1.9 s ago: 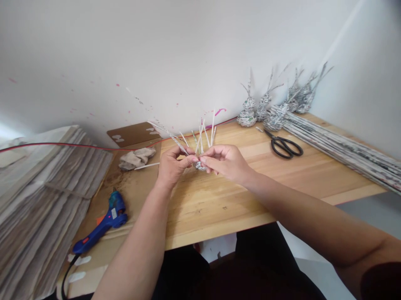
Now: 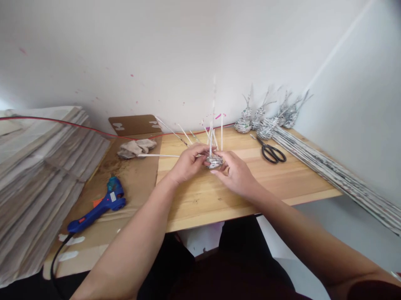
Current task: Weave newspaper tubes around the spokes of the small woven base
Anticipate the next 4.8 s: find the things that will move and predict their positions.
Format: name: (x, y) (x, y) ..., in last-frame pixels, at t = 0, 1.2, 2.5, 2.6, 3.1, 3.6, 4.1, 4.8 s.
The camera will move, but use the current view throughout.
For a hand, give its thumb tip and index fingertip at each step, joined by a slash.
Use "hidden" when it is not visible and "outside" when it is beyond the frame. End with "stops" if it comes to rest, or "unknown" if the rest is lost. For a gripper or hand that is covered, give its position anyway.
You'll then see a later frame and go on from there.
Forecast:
small woven newspaper basket with spokes: (214, 162) (215, 161) (199, 148) (198, 146) (200, 147) (207, 154) (203, 157) (200, 159)
left hand: (209, 158)/(216, 150) (219, 160)/(215, 155) (206, 151)/(200, 139) (205, 150)/(199, 141) (206, 151)/(199, 141) (211, 160)/(211, 148) (203, 149)/(203, 140) (204, 150)/(196, 150)
right hand: (213, 171)/(213, 155) (216, 169)/(216, 161) (204, 141)/(205, 146) (205, 142)/(207, 146) (219, 133)/(226, 130) (207, 148)/(215, 158) (207, 149)/(213, 160) (206, 155)/(210, 163)

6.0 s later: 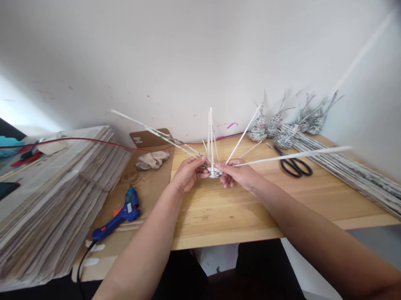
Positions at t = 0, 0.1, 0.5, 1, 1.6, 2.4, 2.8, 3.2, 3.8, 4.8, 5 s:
left hand: (210, 157)/(207, 164) (212, 158)/(206, 163) (215, 164)/(209, 153) (205, 162)/(208, 162) (208, 169)/(211, 172) (214, 163)/(209, 163) (215, 164)/(210, 168) (214, 167)/(209, 172) (214, 164)/(210, 171) (220, 170)/(214, 172) (220, 170)/(215, 171)
right hand: (212, 165)/(219, 175) (212, 165)/(219, 175) (212, 163)/(220, 173) (213, 162)/(219, 173) (216, 168)/(221, 175) (218, 164)/(223, 171) (215, 168)/(222, 174) (216, 164)/(220, 172) (217, 172)/(222, 177) stops

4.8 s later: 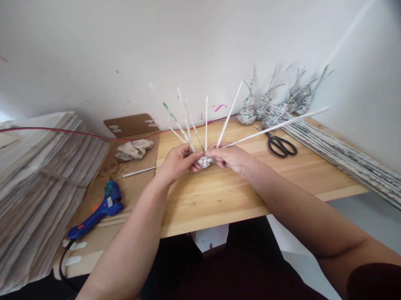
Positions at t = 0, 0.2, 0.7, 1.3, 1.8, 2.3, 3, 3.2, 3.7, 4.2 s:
small woven newspaper basket with spokes: (205, 162) (203, 161) (202, 157) (201, 152) (204, 156) stops
left hand: (206, 155)/(201, 157) (207, 155)/(202, 156) (203, 154)/(200, 153) (201, 148)/(196, 150) (204, 149)/(199, 152) (203, 150)/(199, 150) (204, 152)/(202, 150) (204, 153)/(202, 149) (203, 151)/(200, 151) (203, 150)/(200, 150)
right hand: (203, 154)/(211, 155) (204, 154)/(207, 153) (207, 149)/(208, 149) (211, 145)/(206, 148) (208, 140)/(213, 146) (205, 148)/(212, 156) (205, 146)/(210, 154) stops

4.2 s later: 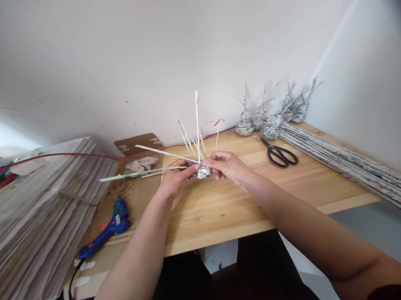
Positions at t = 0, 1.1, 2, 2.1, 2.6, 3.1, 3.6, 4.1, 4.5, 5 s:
left hand: (202, 166)/(200, 165) (193, 164)/(189, 161) (199, 167)/(197, 168) (202, 168)/(199, 168) (200, 166)/(199, 165) stops
right hand: (201, 161)/(212, 166) (200, 161)/(209, 170) (207, 155)/(208, 161) (204, 163)/(204, 167) (203, 170)/(207, 168) (205, 168)/(207, 168) (206, 169)/(208, 169) (206, 169)/(210, 163) stops

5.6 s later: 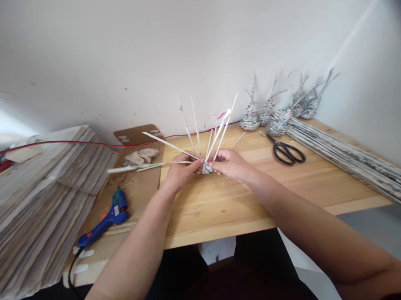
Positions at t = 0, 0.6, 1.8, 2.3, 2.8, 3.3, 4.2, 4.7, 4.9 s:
left hand: (207, 160)/(201, 160) (203, 156)/(201, 158) (206, 165)/(208, 159) (202, 161)/(205, 163) (202, 160)/(206, 160) (203, 164)/(201, 157) (188, 153)/(153, 139) (201, 160)/(200, 163) (202, 163)/(201, 165)
right hand: (206, 166)/(206, 163) (205, 158)/(212, 159) (204, 163)/(212, 164) (205, 165)/(213, 165) (205, 164)/(213, 164) (205, 165)/(214, 164) (205, 164)/(214, 163) (204, 166)/(213, 164) (204, 167)/(213, 165)

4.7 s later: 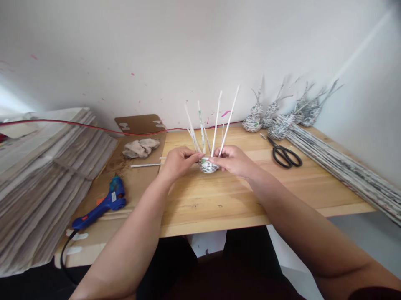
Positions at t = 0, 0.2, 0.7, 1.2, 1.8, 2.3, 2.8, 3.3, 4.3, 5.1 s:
small woven newspaper basket with spokes: (209, 166) (209, 166) (209, 168) (209, 168) (209, 159) (209, 159) (208, 158) (209, 158) stops
left hand: (203, 155)/(202, 158) (204, 158)/(202, 160) (208, 164)/(202, 167) (208, 159)/(201, 166) (207, 159)/(203, 162) (205, 161)/(207, 162) (204, 164)/(204, 164) (204, 163)/(204, 162) (203, 162)/(203, 164) (210, 163)/(207, 163)
right hand: (206, 161)/(215, 160) (206, 162)/(214, 161) (206, 164)/(214, 162) (209, 166)/(214, 162) (217, 157)/(213, 152) (219, 164)/(213, 163) (213, 168)/(213, 170) (211, 168)/(209, 165) (209, 167)/(214, 159) (213, 164)/(215, 163)

